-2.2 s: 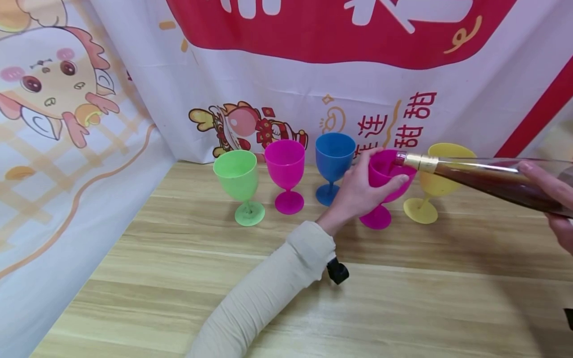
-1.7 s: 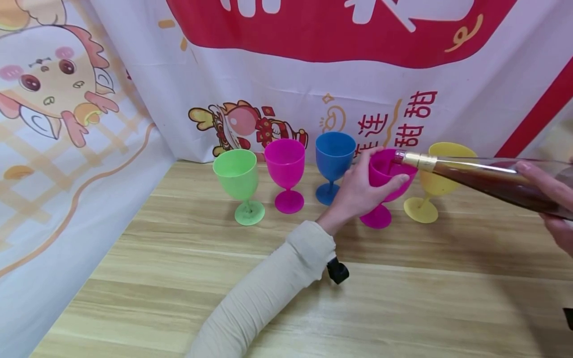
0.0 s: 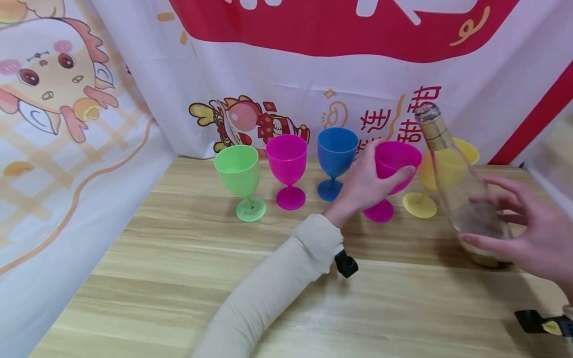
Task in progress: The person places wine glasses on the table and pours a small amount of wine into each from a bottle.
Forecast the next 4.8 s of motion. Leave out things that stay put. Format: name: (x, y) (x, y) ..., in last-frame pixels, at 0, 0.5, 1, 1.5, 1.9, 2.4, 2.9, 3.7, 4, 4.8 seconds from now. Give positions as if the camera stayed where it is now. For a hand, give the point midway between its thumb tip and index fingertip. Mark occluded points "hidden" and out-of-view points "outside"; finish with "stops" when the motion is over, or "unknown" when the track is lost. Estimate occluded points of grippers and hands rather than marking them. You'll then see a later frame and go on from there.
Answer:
glass wine bottle with gold neck: (463, 194) (474, 190) (475, 190) (480, 187) (479, 187) (480, 188) (477, 187) (480, 187) (479, 188) (488, 186)
magenta plastic goblet: (392, 174) (393, 168) stops
left hand: (393, 153) (394, 146) (391, 141) (394, 141) (393, 141) (389, 157) (348, 176) (337, 157) (336, 152) (337, 134)
right hand: (465, 206) (471, 205) (473, 204) (478, 203) (478, 202) (477, 201) (476, 202) (479, 202) (478, 202) (471, 209)

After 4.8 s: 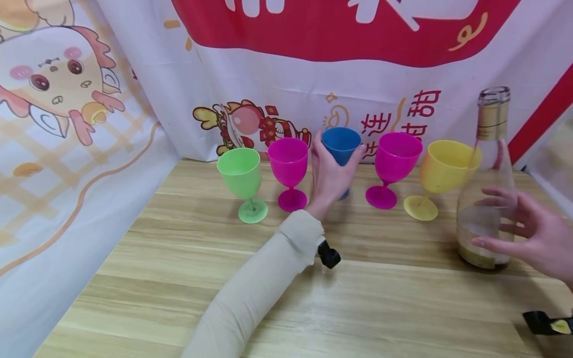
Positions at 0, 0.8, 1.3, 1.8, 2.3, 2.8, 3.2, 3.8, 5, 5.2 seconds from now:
glass wine bottle with gold neck: (487, 189) (475, 194) (470, 195) (468, 190) (468, 188) (467, 187) (469, 190) (469, 189) stops
blue plastic goblet: (339, 160) (350, 172) (352, 181) (354, 187) stops
left hand: (337, 137) (345, 150) (346, 160) (350, 165) stops
right hand: (470, 211) (474, 208) (477, 208) (485, 197) (486, 195) (489, 195) (481, 189) (493, 198) (491, 192) (490, 192)

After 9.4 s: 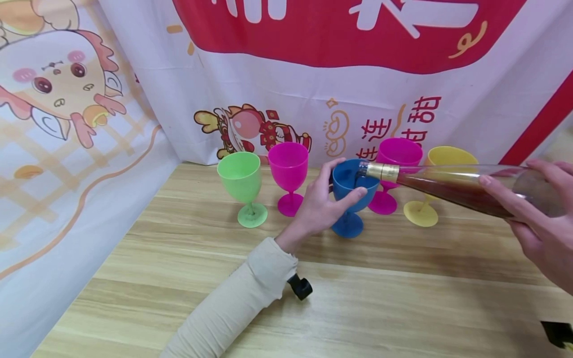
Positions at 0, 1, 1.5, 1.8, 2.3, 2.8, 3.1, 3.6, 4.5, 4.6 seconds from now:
glass wine bottle with gold neck: (466, 187) (458, 189) (443, 195) (431, 199) (435, 198) (441, 197) (439, 199) (451, 195) stops
blue plastic goblet: (354, 194) (354, 194) (353, 194) (353, 193) (350, 187) (348, 178) (349, 175) (348, 170) (349, 165) (349, 165)
left hand: (349, 174) (349, 174) (348, 173) (348, 171) (346, 163) (344, 153) (344, 151) (343, 146) (344, 142) (344, 141)
right hand: (491, 197) (475, 195) (458, 211) (448, 214) (441, 217) (435, 213) (434, 215) (436, 220) (438, 226) (438, 226)

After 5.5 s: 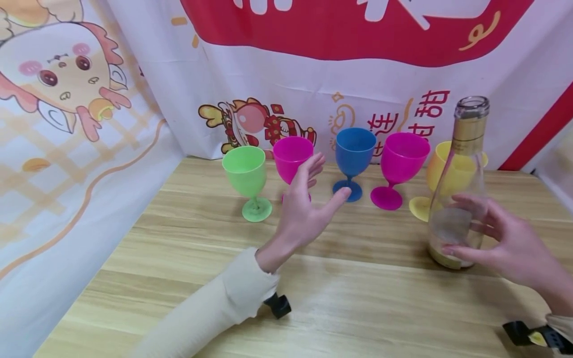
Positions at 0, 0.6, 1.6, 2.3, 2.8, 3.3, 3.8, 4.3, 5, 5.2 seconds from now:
glass wine bottle with gold neck: (459, 193) (457, 192) (455, 193) (454, 194) (453, 192) (446, 195) (448, 193) (453, 193) (443, 198) (444, 198)
magenta plastic goblet: (292, 167) (292, 167) (292, 167) (301, 165) (302, 166) (307, 177) (321, 189) (335, 197) stops
left hand: (330, 169) (293, 181) (293, 168) (292, 148) (293, 144) (300, 153) (314, 167) (328, 176) stops
right hand: (442, 222) (440, 220) (439, 221) (439, 222) (442, 219) (440, 222) (455, 215) (469, 206) (470, 203) (476, 203)

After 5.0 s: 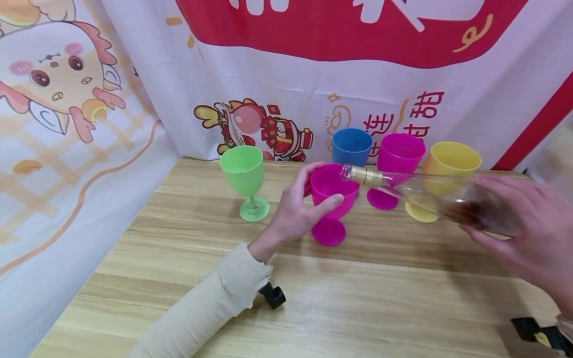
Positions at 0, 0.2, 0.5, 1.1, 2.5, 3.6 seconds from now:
right hand: (465, 203) (471, 203) (479, 201) (482, 199) (486, 196) (487, 195)

